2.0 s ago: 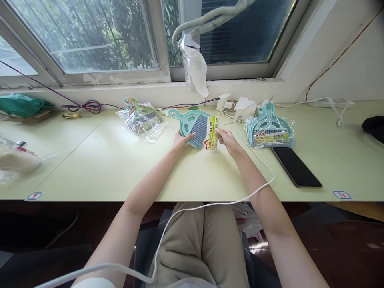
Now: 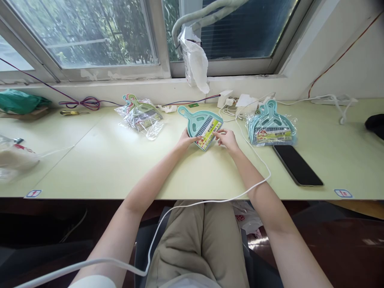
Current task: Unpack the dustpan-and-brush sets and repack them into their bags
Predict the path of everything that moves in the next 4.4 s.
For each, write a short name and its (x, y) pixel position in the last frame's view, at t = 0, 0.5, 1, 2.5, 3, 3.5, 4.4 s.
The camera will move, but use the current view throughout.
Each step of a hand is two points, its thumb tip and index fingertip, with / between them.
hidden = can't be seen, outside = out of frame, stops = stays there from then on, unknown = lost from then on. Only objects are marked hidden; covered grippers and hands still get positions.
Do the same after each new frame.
teal dustpan-and-brush set: (202, 127) (202, 126) (202, 127) (203, 130) (201, 132) (205, 132) (210, 123)
yellow-green paper label: (209, 134) (209, 133) (209, 132) (209, 131) (208, 133) (211, 132) (215, 125)
clear plastic bag: (148, 124) (148, 124) (148, 124) (160, 124) (167, 123) (164, 115) (174, 110)
left hand: (203, 138)/(197, 125) (202, 137)/(196, 124) (203, 136)/(197, 123) (164, 133)/(170, 134) (175, 134)/(180, 133) (172, 130)/(176, 121) (176, 129)/(180, 112)
right hand: (210, 132)/(217, 134) (209, 134)/(211, 132) (210, 133)/(210, 132) (210, 137)/(210, 133) (208, 139)/(209, 135) (210, 138)/(211, 135) (213, 132)/(216, 128)

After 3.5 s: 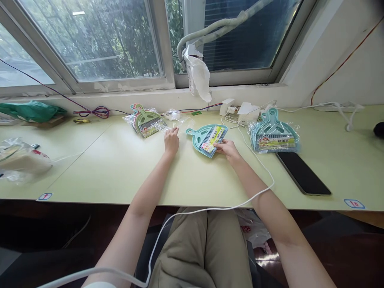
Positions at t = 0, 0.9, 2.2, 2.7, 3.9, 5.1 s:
teal dustpan-and-brush set: (208, 138) (212, 130) (212, 127) (209, 131) (206, 127) (208, 126)
yellow-green paper label: (214, 139) (218, 132) (219, 129) (215, 133) stops
clear plastic bag: (169, 122) (178, 118) (163, 116) (182, 112) (189, 113) (197, 121)
left hand: (175, 136)/(180, 128) (180, 136)/(184, 120) (174, 136)/(169, 119) (184, 136)/(185, 119) (178, 120)/(182, 117) (204, 139)/(199, 130)
right hand: (213, 145)/(214, 141) (216, 139)/(218, 135) (216, 135)/(219, 132) (214, 139)/(215, 135) (212, 136)/(214, 134) (211, 136)/(214, 134)

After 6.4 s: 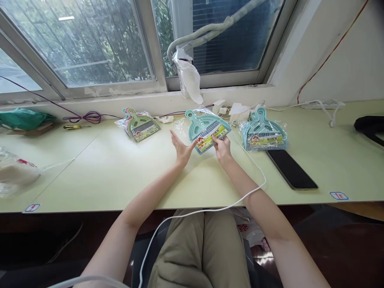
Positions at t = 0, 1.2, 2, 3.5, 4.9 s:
teal dustpan-and-brush set: (206, 129) (197, 135) (192, 139) (207, 127) (199, 129)
yellow-green paper label: (212, 137) (207, 137) (205, 137) (212, 137) (201, 139)
clear plastic bag: (197, 127) (190, 133) (185, 138) (203, 127) (199, 132)
left hand: (198, 139)/(175, 126) (197, 144)/(204, 138) (196, 145)/(203, 131) (200, 137)/(202, 135) (193, 142)/(194, 138)
right hand: (212, 136)/(217, 133) (201, 141)/(206, 137) (197, 143)/(202, 139) (213, 133)/(217, 127) (216, 135)/(212, 141)

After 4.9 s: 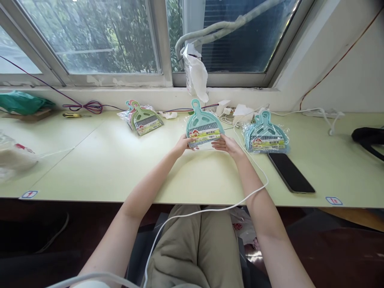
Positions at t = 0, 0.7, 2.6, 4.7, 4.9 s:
left hand: (197, 140)/(198, 135) (186, 139)/(189, 138) (193, 134)/(191, 136) (193, 134)/(197, 143) (188, 132)/(192, 142)
right hand: (219, 135)/(215, 140) (213, 134)/(212, 135) (209, 138)/(216, 133) (209, 137)/(205, 140) (213, 138)/(211, 139)

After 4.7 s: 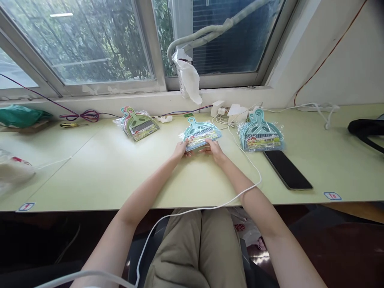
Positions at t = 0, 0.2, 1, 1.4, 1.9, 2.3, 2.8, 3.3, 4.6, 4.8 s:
teal dustpan-and-brush set: (200, 133) (202, 136) (216, 131) (213, 133) stops
yellow-green paper label: (202, 139) (204, 140) (217, 135) (211, 138) stops
clear plastic bag: (200, 133) (202, 136) (216, 131) (213, 133) stops
left hand: (188, 137)/(193, 146) (183, 135)/(188, 144) (157, 137)/(160, 137) (160, 137)/(163, 137) (204, 148)/(208, 145) (206, 144)/(207, 140) (207, 142)/(206, 138) (208, 143)/(211, 136) (210, 144)/(207, 135) (211, 144)/(205, 136)
right hand: (204, 139)/(201, 142) (208, 139)/(207, 141) (218, 133)/(214, 138) (216, 136)/(213, 141) (213, 140)/(211, 142) (215, 141)/(211, 140) (224, 140)/(222, 139) (220, 141)/(218, 135) (221, 142)/(217, 138) (221, 142)/(217, 138)

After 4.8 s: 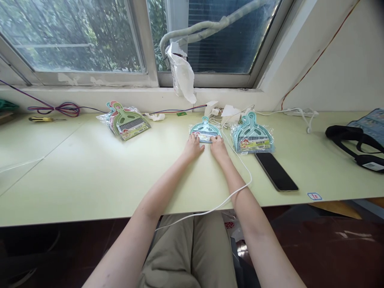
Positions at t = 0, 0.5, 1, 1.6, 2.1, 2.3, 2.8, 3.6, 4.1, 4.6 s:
left hand: (204, 145)/(199, 137) (203, 145)/(197, 136) (202, 144)/(197, 136) (200, 143)/(199, 137) (204, 146)/(207, 138) (205, 145)/(206, 137) (206, 145)/(206, 137) (204, 143)/(203, 134) (205, 141)/(206, 133) (205, 138)/(206, 128)
right hand: (214, 143)/(210, 139) (214, 143)/(212, 139) (218, 143)/(217, 138) (218, 142)/(216, 138) (215, 141)/(212, 137) (209, 141)/(206, 134) (208, 143)/(206, 137) (216, 141)/(217, 135) (211, 138)/(209, 138) (212, 138)/(209, 139)

